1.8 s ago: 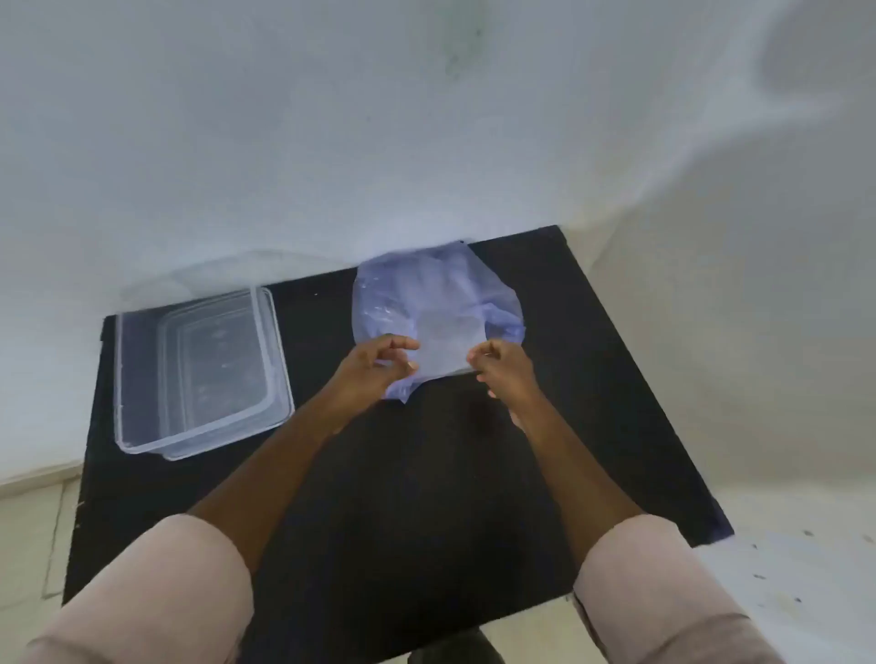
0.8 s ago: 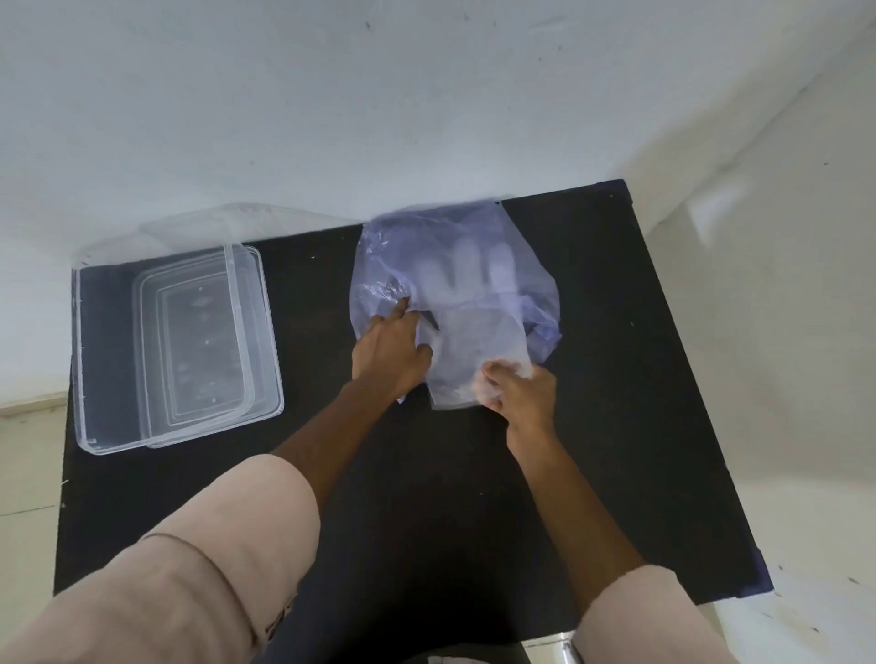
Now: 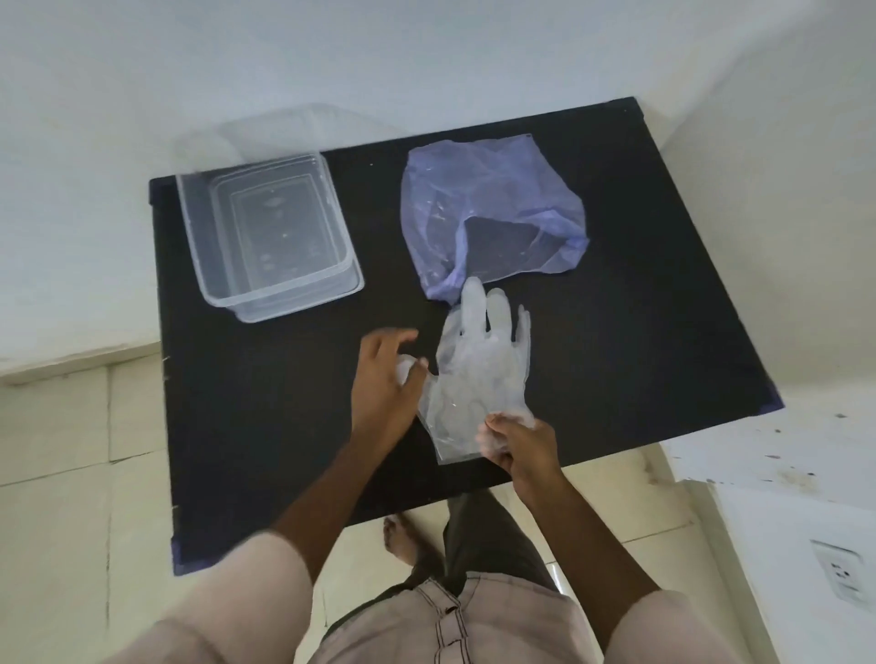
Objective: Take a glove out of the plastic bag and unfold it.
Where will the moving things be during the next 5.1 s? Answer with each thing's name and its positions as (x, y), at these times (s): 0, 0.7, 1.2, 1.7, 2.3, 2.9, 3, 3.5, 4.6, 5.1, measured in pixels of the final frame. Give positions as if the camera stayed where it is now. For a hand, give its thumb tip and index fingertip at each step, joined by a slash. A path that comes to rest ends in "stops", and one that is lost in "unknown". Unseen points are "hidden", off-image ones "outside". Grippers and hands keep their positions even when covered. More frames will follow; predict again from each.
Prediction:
clear plastic glove: (478, 372) (415, 428) (419, 414) (413, 418) (411, 418) (409, 419) (409, 418) (407, 419) (409, 421) (398, 423)
clear plastic glove: hidden hidden hidden hidden hidden hidden hidden hidden (382, 448) (408, 454)
left hand: (421, 364)/(416, 339) (391, 469)/(391, 478) (365, 435)/(371, 438) (357, 494)/(372, 501) (372, 503)/(376, 500) (375, 496)/(379, 485) (377, 495)/(380, 485) (368, 495)/(368, 481) (425, 532)/(391, 483) (418, 535)/(385, 475)
right hand: (486, 419)/(491, 419) (441, 476)/(445, 472) (413, 481)/(415, 456) (411, 487)/(416, 454) (407, 488)/(415, 452) (378, 500)/(401, 467) (382, 490)/(403, 467) (379, 483)/(402, 468) (390, 462)/(400, 449) (403, 427)/(410, 424)

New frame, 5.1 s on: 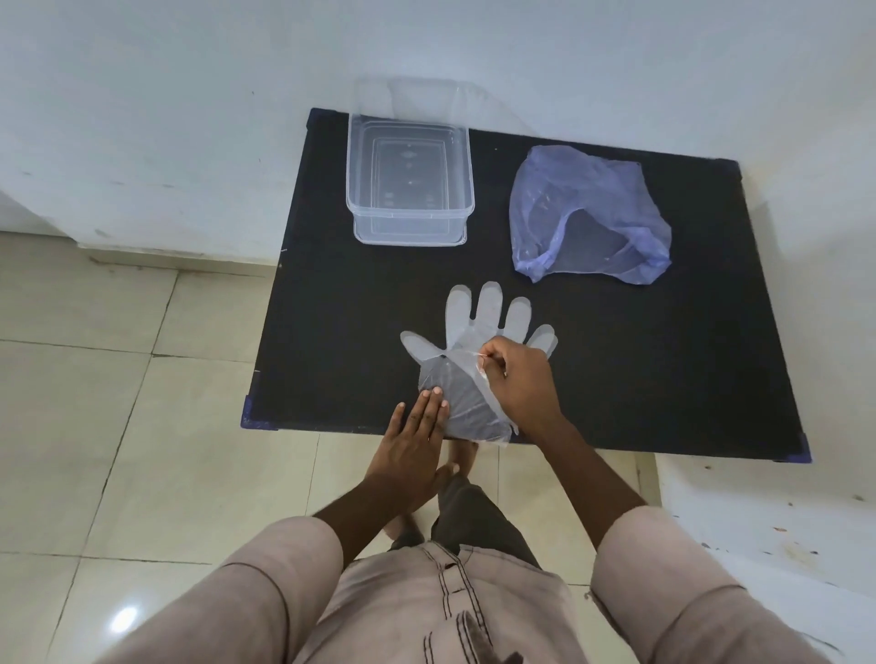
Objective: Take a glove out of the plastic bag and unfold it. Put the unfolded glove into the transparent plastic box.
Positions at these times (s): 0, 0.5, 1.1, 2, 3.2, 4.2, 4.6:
clear plastic glove: (479, 349) (539, 319) (599, 241) (672, 218) (512, 212) (418, 148) outside
clear plastic glove: (460, 397) (480, 380) (487, 358) (485, 368) stops
left hand: (459, 458)/(444, 400) (459, 456)/(445, 399) (479, 411)/(471, 388) (715, 151)/(700, 148) (445, 147)/(446, 144) (372, 25)/(379, 51) outside
right hand: (484, 352)/(488, 354) (573, 255)/(565, 266) (666, 151)/(652, 163) (831, 206)/(823, 113) (588, 140)/(582, 151) (462, 33)/(451, 44) outside

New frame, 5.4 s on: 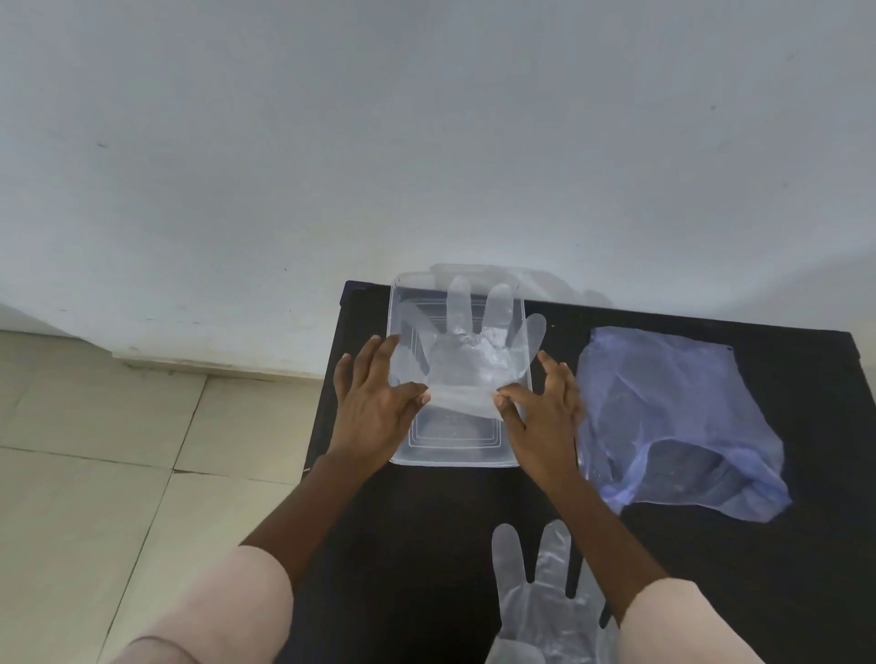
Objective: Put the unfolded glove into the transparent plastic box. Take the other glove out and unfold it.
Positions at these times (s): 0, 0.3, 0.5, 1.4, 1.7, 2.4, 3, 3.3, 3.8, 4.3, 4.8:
clear plastic glove: (469, 356) (461, 371) (459, 385) (451, 389) stops
clear plastic glove: (547, 616) (547, 616) (547, 616) (547, 616) (547, 616) (547, 616) (548, 628) (560, 633) (573, 656) (571, 636) (597, 646)
left hand: (427, 392)/(425, 402) (432, 406)/(427, 410) (444, 440)/(431, 431) (454, 395)/(459, 376) (514, 473)/(527, 463) outside outside outside outside outside outside
right hand: (500, 400)/(501, 402) (498, 407)/(495, 407) (489, 434)/(490, 419) (529, 401)/(523, 380) (551, 467)/(540, 462) outside outside outside outside outside outside

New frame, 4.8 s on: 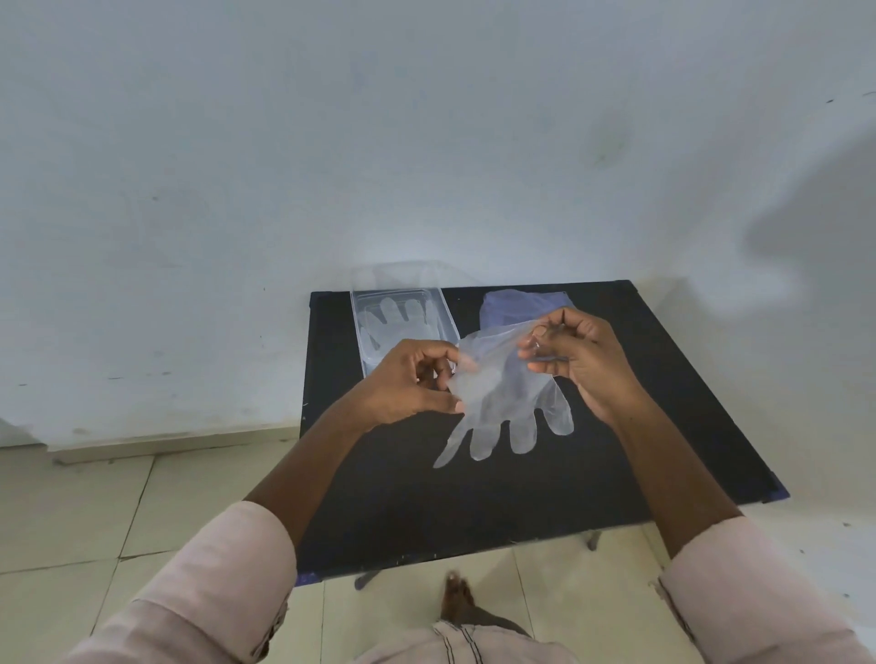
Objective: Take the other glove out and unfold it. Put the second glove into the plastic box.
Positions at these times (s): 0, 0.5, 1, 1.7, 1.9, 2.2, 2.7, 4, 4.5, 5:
clear plastic glove: (504, 383) (520, 384) (518, 383) (516, 403) (506, 413) (502, 416) (507, 411) (454, 374) (407, 252) (395, 226)
left hand: (464, 406)/(472, 375) (442, 421)/(448, 407) (461, 409)/(477, 363) (420, 404)/(425, 393) (445, 406)/(436, 334) (473, 408)/(454, 350) (472, 406)/(477, 391) (419, 305)/(426, 314) (376, 206)/(383, 208) (371, 226)/(376, 231)
right hand: (539, 332)/(533, 336) (547, 328)/(541, 331) (546, 328)/(540, 332) (543, 342)/(540, 348) (531, 348)/(527, 352) (522, 353)/(517, 358) (520, 357)/(520, 359) (483, 314)/(480, 318) (433, 203)/(429, 200) (423, 222)/(422, 227)

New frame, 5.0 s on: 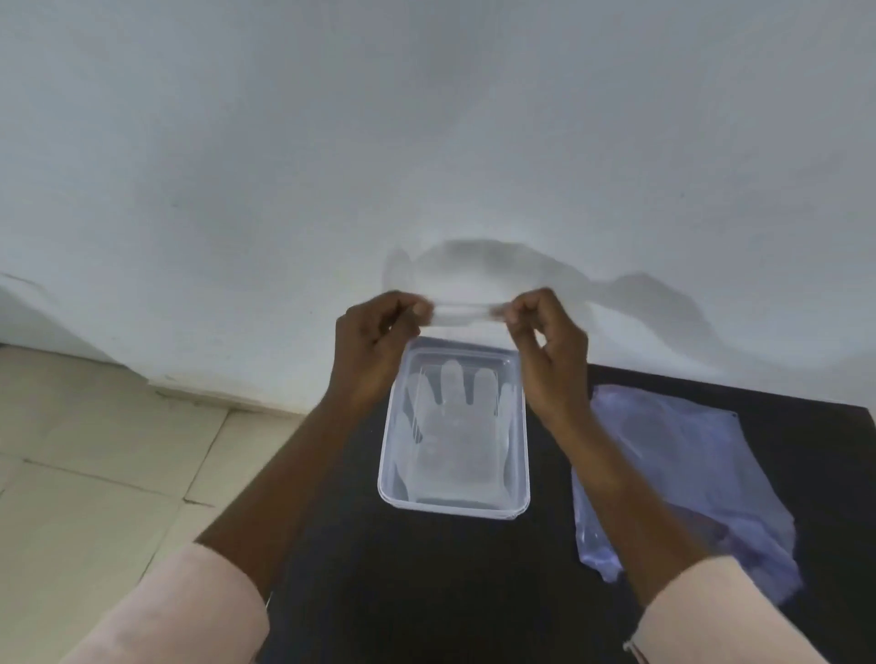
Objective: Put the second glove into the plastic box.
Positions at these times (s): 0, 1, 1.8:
clear plastic glove: (463, 316) (458, 411) (460, 431)
left hand: (420, 318)/(428, 324) (432, 449)/(427, 451) (429, 464)/(416, 439)
right hand: (510, 325)/(505, 332) (493, 458)/(496, 456) (499, 469)/(494, 463)

